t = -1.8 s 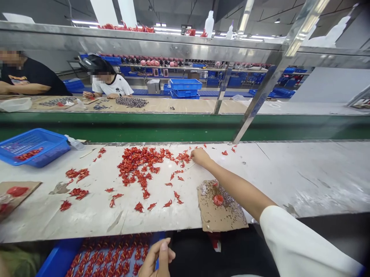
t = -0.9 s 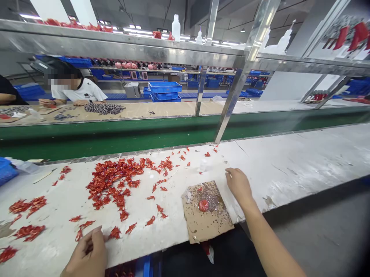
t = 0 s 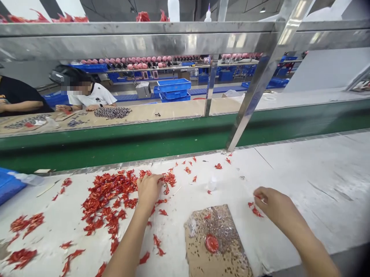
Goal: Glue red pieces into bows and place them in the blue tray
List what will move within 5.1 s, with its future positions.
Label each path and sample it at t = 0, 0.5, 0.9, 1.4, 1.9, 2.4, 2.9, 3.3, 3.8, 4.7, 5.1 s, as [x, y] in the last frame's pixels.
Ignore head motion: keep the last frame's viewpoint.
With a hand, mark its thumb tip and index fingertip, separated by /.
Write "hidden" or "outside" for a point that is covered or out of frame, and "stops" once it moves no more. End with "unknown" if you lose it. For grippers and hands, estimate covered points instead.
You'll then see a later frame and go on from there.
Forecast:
few small red plastic pieces: hidden hidden hidden hidden [199, 218] [210, 233] [250, 232] [275, 210] [269, 213] stops
left hand: [161, 181]/[164, 179] [160, 178]/[164, 176] [146, 173]/[147, 171] [150, 177]/[151, 175] [188, 212]/[182, 203] [213, 244]/[214, 242] [188, 221]/[186, 217] [170, 183]/[169, 179] [175, 184]/[175, 178] [175, 183]/[175, 181] [178, 183]/[177, 182]
right hand: [258, 201]/[255, 201] [210, 162]/[205, 163] [185, 165]/[188, 162] [199, 163]/[195, 163] [200, 213]/[192, 211] [215, 237]/[223, 246] [259, 236]/[249, 232] [272, 208]/[266, 200] [278, 205]/[276, 199] [278, 206]/[273, 201] [277, 206]/[272, 203]

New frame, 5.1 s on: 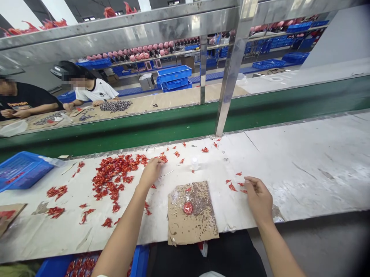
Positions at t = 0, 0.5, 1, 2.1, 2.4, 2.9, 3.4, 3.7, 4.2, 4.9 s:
thin glue stick: hidden hidden [241, 179] [239, 179] [238, 178] [238, 178] [238, 178] [240, 178] [244, 178] [250, 178]
handful of small red plastic pieces: [163, 158] [163, 158] [163, 158] [161, 155] [165, 153] [160, 151] [155, 148] [169, 153] [195, 161] [239, 174]
left hand: [163, 163]/[162, 163] [139, 167]/[142, 173] [162, 164]/[164, 161] [160, 153]/[161, 154] [166, 153]/[166, 152] [170, 156]/[167, 156] [156, 142]/[160, 142] [174, 149]/[170, 146] [175, 146]/[170, 146] [240, 175]/[235, 176]

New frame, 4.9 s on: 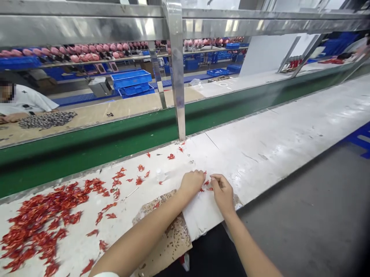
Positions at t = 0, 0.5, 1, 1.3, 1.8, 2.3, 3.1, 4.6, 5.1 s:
handful of small red plastic pieces: [204, 175] [200, 183] stops
left hand: [205, 176]/[202, 178] [196, 180]/[207, 173] [138, 169]/[134, 172] [142, 168]/[139, 171] [138, 157]/[136, 154] [199, 178]/[197, 181] [139, 176]/[142, 175] [116, 178]/[114, 179] [117, 176]/[118, 177]

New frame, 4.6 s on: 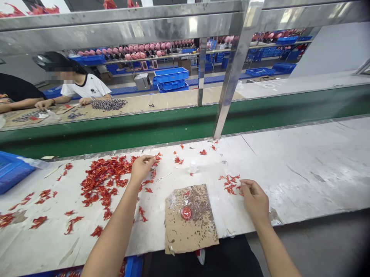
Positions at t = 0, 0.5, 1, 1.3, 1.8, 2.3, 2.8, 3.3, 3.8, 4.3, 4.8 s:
left hand: [156, 159]/[154, 159] [156, 157]/[156, 159] [150, 149]/[149, 147] [155, 145]/[155, 149] [162, 151]/[159, 151] [138, 146]/[138, 150] [161, 154]/[159, 154] [146, 141]/[147, 148] [151, 146]/[147, 151] [152, 147]/[151, 151] [158, 149]/[154, 152]

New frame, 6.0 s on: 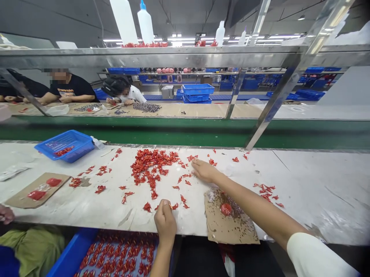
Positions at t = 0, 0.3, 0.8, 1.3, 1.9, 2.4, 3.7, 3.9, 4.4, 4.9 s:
red plastic bow piece: [147, 207] [147, 207] [147, 207] [147, 207] [147, 207] [147, 207] [174, 203] [190, 209] [238, 228] [244, 240]
thin glue stick: hidden hidden hidden hidden hidden hidden [268, 202] [259, 208] hidden hidden
left hand: [166, 203]/[170, 213] [168, 203]/[170, 214] [233, 247]/[235, 258] outside [253, 276]/outside [153, 212]/[145, 204] [186, 195]/[183, 204] [233, 222]/[226, 223] [245, 222]/[240, 222] [250, 233]/[244, 247]
right hand: [191, 173]/[189, 165] [187, 174]/[185, 167] [236, 229]/[216, 231] unknown

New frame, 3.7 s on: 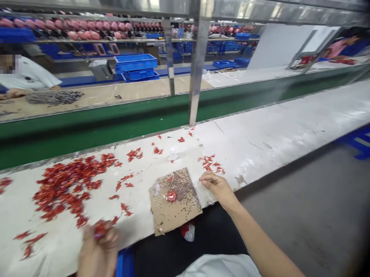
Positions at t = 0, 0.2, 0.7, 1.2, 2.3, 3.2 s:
red plastic bow piece: [101, 229] [123, 226] [176, 219] [181, 229] [159, 231] [170, 230]
thin glue stick: [202, 180] [194, 190] hidden hidden [173, 197] [162, 226]
left hand: [105, 219]/[113, 224] [165, 221]/[164, 221] [177, 215]/[179, 212] [181, 224]/[181, 237] [152, 234]/[156, 221] [165, 233]/[169, 224]
right hand: [203, 182]/[203, 180] [195, 192]/[192, 191] [184, 219]/[180, 212] [183, 231]/[179, 221] [175, 196]/[171, 196] [170, 230]/[166, 232]

